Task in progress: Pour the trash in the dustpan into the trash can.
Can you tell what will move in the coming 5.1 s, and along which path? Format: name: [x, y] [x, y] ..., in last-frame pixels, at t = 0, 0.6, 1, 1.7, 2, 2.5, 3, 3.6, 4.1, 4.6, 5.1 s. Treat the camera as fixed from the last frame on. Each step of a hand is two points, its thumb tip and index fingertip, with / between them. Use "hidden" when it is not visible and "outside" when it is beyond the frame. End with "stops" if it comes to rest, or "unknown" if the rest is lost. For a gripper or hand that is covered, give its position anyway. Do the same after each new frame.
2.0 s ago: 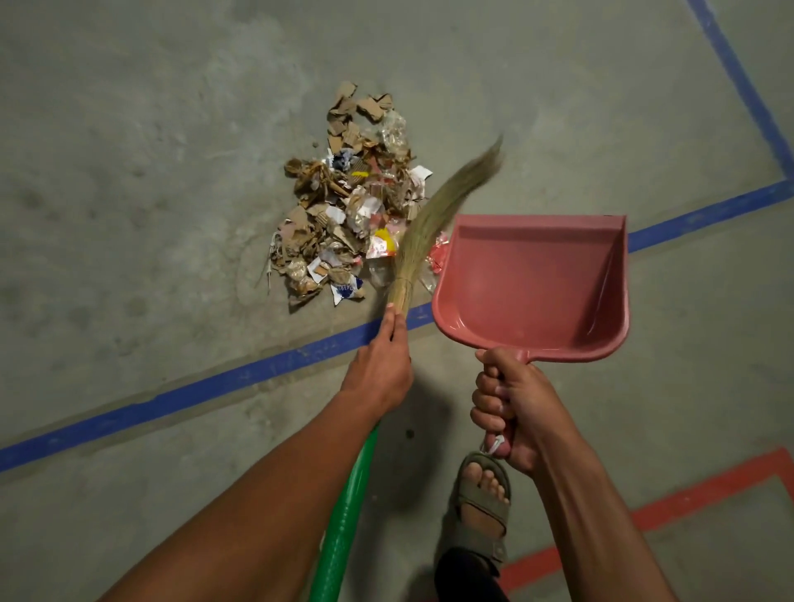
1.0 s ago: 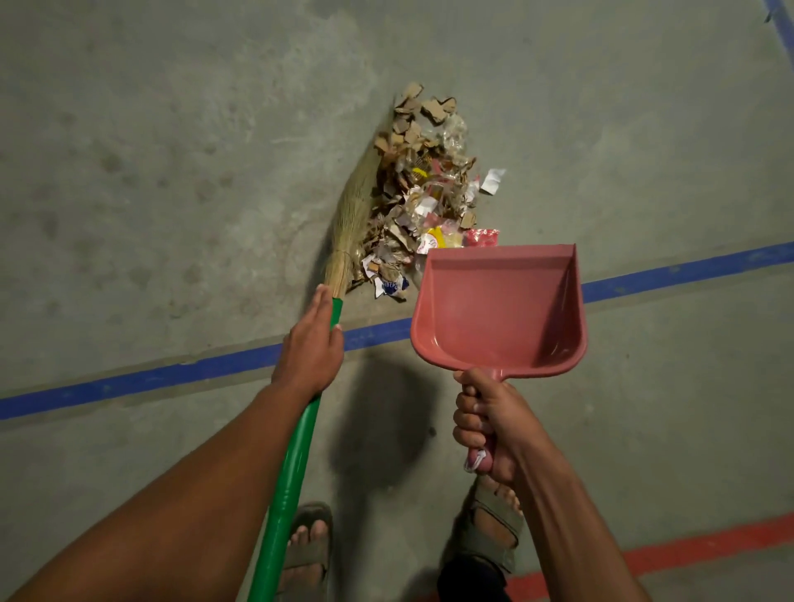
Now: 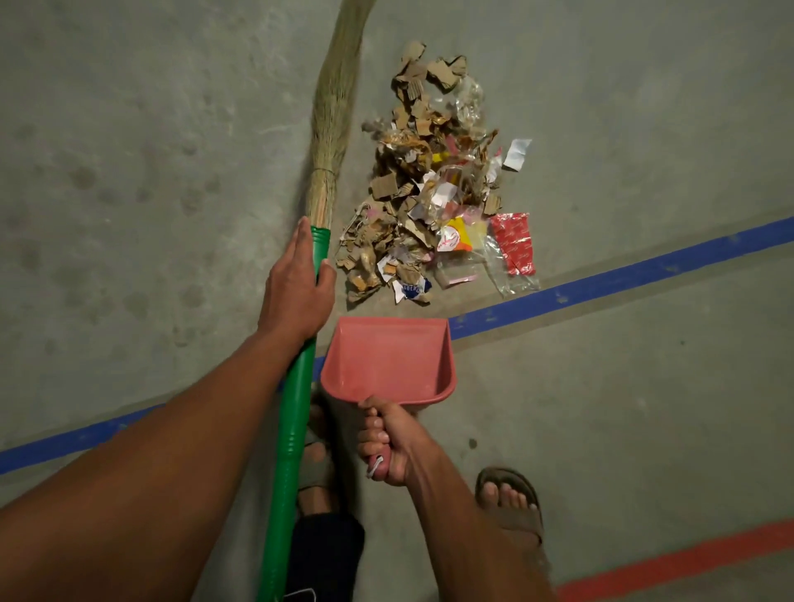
grass broom with green handle: [320, 217] [346, 156] [391, 192] [397, 258] [401, 261] [448, 286] [666, 559] hidden hidden outside hidden
pink plastic dustpan: [391, 361] [376, 282] [408, 266] [431, 263] [441, 267] [507, 298] [763, 587] hidden hidden outside hidden
pile of cardboard, paper and plastic scraps: [428, 192] [419, 188] [434, 189] [447, 236] [453, 248] [513, 279] [740, 500] outside hidden outside outside
left hand: [327, 258]/[300, 213] [331, 202]/[327, 155] [366, 233]/[374, 192] [360, 296]/[380, 255] [357, 301]/[383, 258] [379, 336]/[422, 276] outside/[622, 511] unknown
right hand: [359, 411]/[375, 414] [341, 310]/[352, 318] [374, 293]/[384, 299] [395, 304]/[408, 310] [398, 318]/[411, 329] [432, 369]/[453, 403] outside unknown

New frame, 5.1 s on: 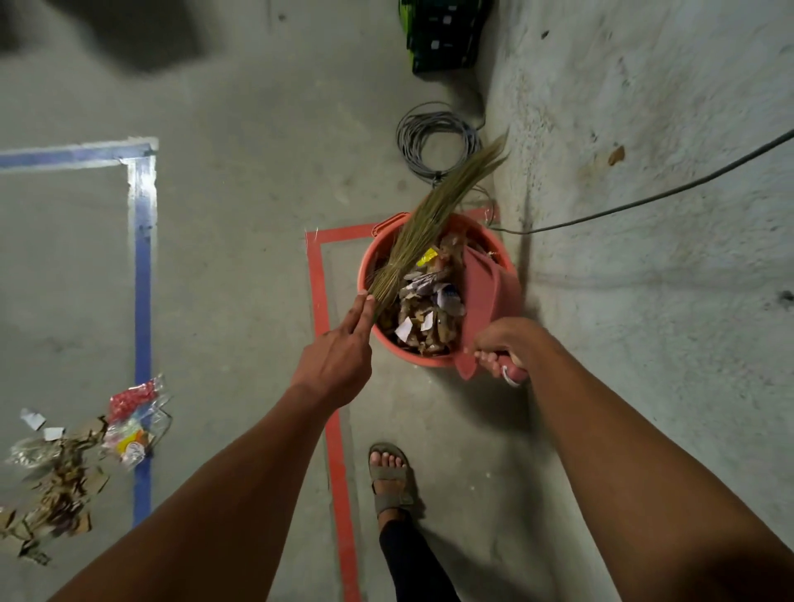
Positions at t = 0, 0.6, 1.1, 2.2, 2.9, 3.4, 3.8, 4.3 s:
grass broom with green handle: [383, 288] [365, 285] [370, 281] [364, 275] [327, 295] [298, 322] [267, 326] [144, 395]
pink plastic dustpan: [489, 298] [476, 280] [441, 285] [446, 289] [443, 284] [428, 292] [436, 295] [236, 325]
pile of cardboard, paper and plastic scraps: [424, 302] [415, 300] [404, 298] [404, 286] [392, 284] [386, 287] stops
left hand: [362, 339]/[370, 293] [350, 335]/[352, 294] [354, 323]/[356, 287] [351, 316]/[348, 280] [323, 338]/[313, 302] [296, 363]/[284, 329] [268, 371]/[253, 334] [150, 444]/[131, 405]
right hand: [474, 358]/[479, 356] [489, 326]/[492, 331] [442, 342]/[446, 348] [435, 330]/[439, 323] [445, 329]/[450, 327] [432, 331]/[434, 328] [425, 349]/[428, 348] [234, 376]/[239, 383]

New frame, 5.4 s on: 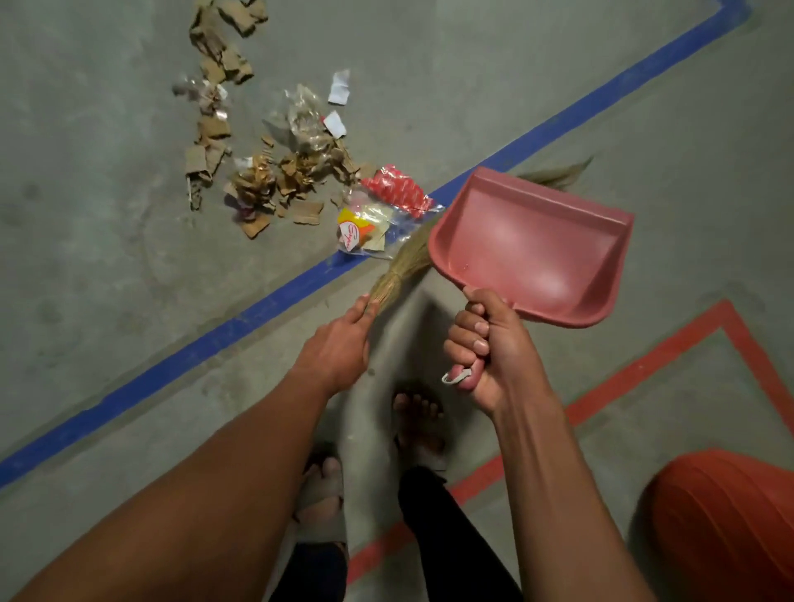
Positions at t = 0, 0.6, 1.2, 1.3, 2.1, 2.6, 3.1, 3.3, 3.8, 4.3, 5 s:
grass broom with green handle: [387, 288] [311, 289] [202, 286] [169, 273] [145, 54] [145, 133] [156, 203] [117, 225] [123, 254] [132, 216] [255, 135]
pink plastic dustpan: [531, 248] [420, 214] [342, 235] [320, 245] [260, 70] [279, 92] [241, 122] [238, 152] [246, 275] [232, 277] [295, 204]
pile of cardboard, paper and plastic scraps: [285, 161] [261, 155] [211, 142] [199, 130] [232, 123] [235, 108] [227, 99] [210, 111] [229, 144] [229, 144] [274, 135]
left hand: [363, 338]/[376, 297] [298, 353]/[298, 304] [181, 346]/[184, 295] [150, 338]/[151, 283] [150, 109]/[127, 59] [129, 192]/[116, 135] [148, 259]/[135, 214] [118, 286]/[93, 241] [132, 312]/[104, 272] [139, 267]/[109, 228] [238, 170]/[237, 131]
right hand: [462, 292]/[480, 311] [374, 301]/[396, 316] [300, 332]/[315, 350] [279, 343]/[294, 361] [226, 162]/[236, 160] [245, 178]/[251, 177] [221, 217]/[225, 217] [219, 244]/[222, 246] [231, 340]/[241, 339] [204, 328]/[214, 330] [259, 244]/[271, 247]

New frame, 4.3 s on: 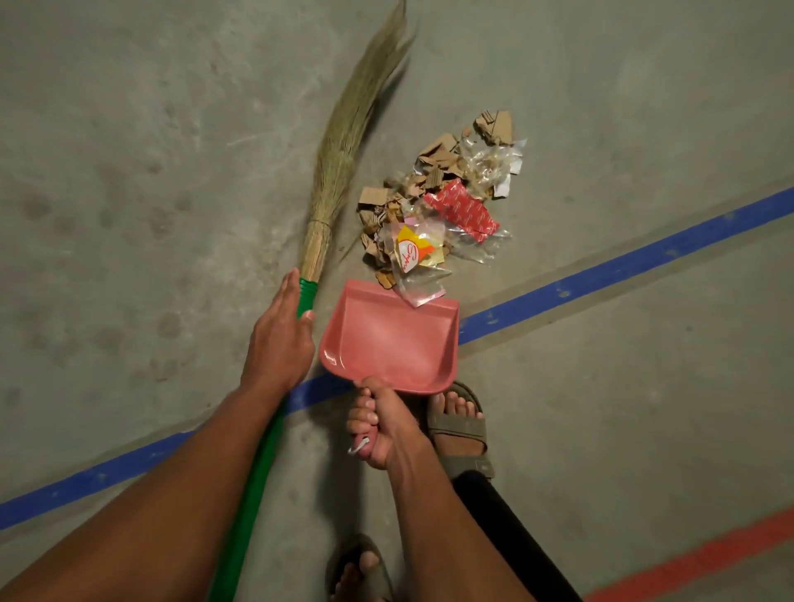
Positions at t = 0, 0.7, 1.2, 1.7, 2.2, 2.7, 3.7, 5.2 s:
grass broom with green handle: [314, 258] [436, 191] [401, 244] [377, 231] [408, 269] [432, 298] [613, 457] outside
pink plastic dustpan: [392, 338] [463, 268] [487, 273] [470, 288] [473, 298] [470, 304] [734, 459] outside
pile of cardboard, paper and plastic scraps: [437, 209] [473, 200] [485, 231] [464, 243] [473, 256] [476, 270] outside hidden
left hand: [307, 312]/[289, 267] [411, 223]/[418, 184] [373, 284]/[379, 238] [356, 267]/[358, 231] [388, 309]/[384, 266] [403, 333]/[414, 290] [512, 523]/[577, 441] outside
right hand: [352, 386]/[368, 394] [416, 302]/[432, 310] [458, 326]/[474, 328] [463, 353]/[480, 352] [460, 350]/[470, 355] [451, 358]/[466, 361] [623, 551]/outside outside

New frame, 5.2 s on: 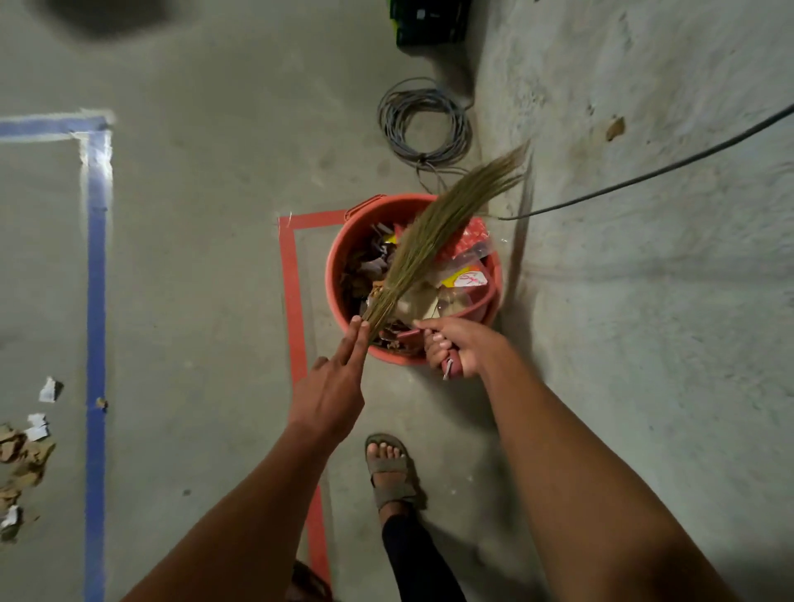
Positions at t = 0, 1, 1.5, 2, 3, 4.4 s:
grass broom with green handle: [380, 310] [344, 333] [294, 310] [304, 256] [298, 259] [310, 273]
pink plastic dustpan: [449, 295] [484, 269] [463, 277] [423, 254] [403, 267] [432, 289]
pile of cardboard, paper and plastic scraps: [437, 276] [400, 306] [390, 300] [386, 288] [392, 297] [383, 291]
left hand: [339, 382]/[366, 321] [300, 400]/[333, 338] [251, 387]/[276, 321] [288, 309]/[292, 262] [289, 300]/[285, 262] [300, 312]/[297, 276]
right hand: [414, 330]/[432, 335] [491, 356]/[489, 366] [466, 350]/[467, 355] [434, 318]/[435, 322] [419, 312]/[428, 291] [436, 323]/[444, 320]

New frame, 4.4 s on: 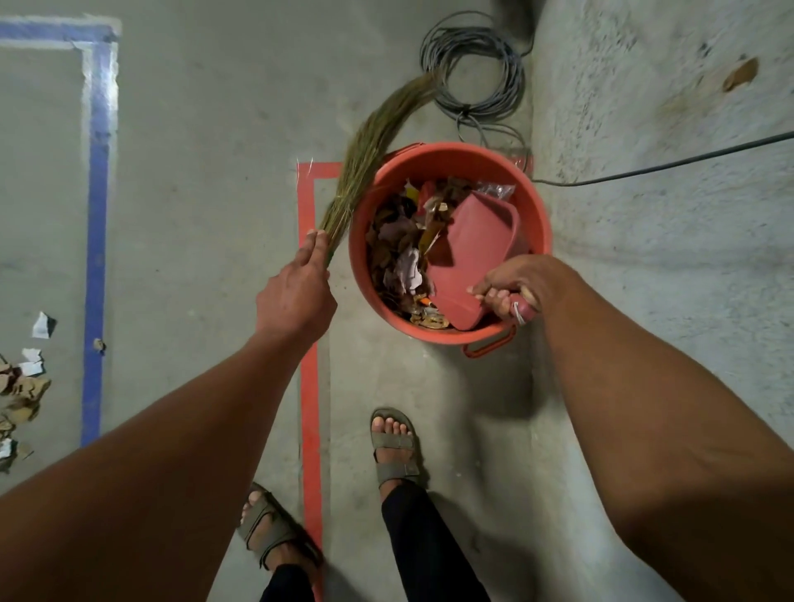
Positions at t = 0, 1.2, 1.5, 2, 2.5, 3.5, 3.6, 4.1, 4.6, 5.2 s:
grass broom with green handle: [335, 223] [1, 316] outside outside [37, 411] [39, 495] [32, 503] outside [4, 515] outside
pink plastic dustpan: [474, 258] [105, 284] outside outside outside outside outside outside outside [11, 477]
pile of cardboard, paper and plastic scraps: [416, 254] [11, 404] [11, 404] [11, 404] [11, 404] [11, 404] [11, 404] [11, 404] outside outside
left hand: [320, 269]/[319, 225] [8, 384]/outside outside outside [68, 440]/[45, 425] [59, 530]/[33, 510] [59, 537]/[29, 518] outside [35, 531]/[11, 529] outside
right hand: [473, 298]/[485, 295] [116, 349]/[134, 378] outside outside outside outside outside outside [19, 467]/[25, 460] [35, 508]/[33, 503]

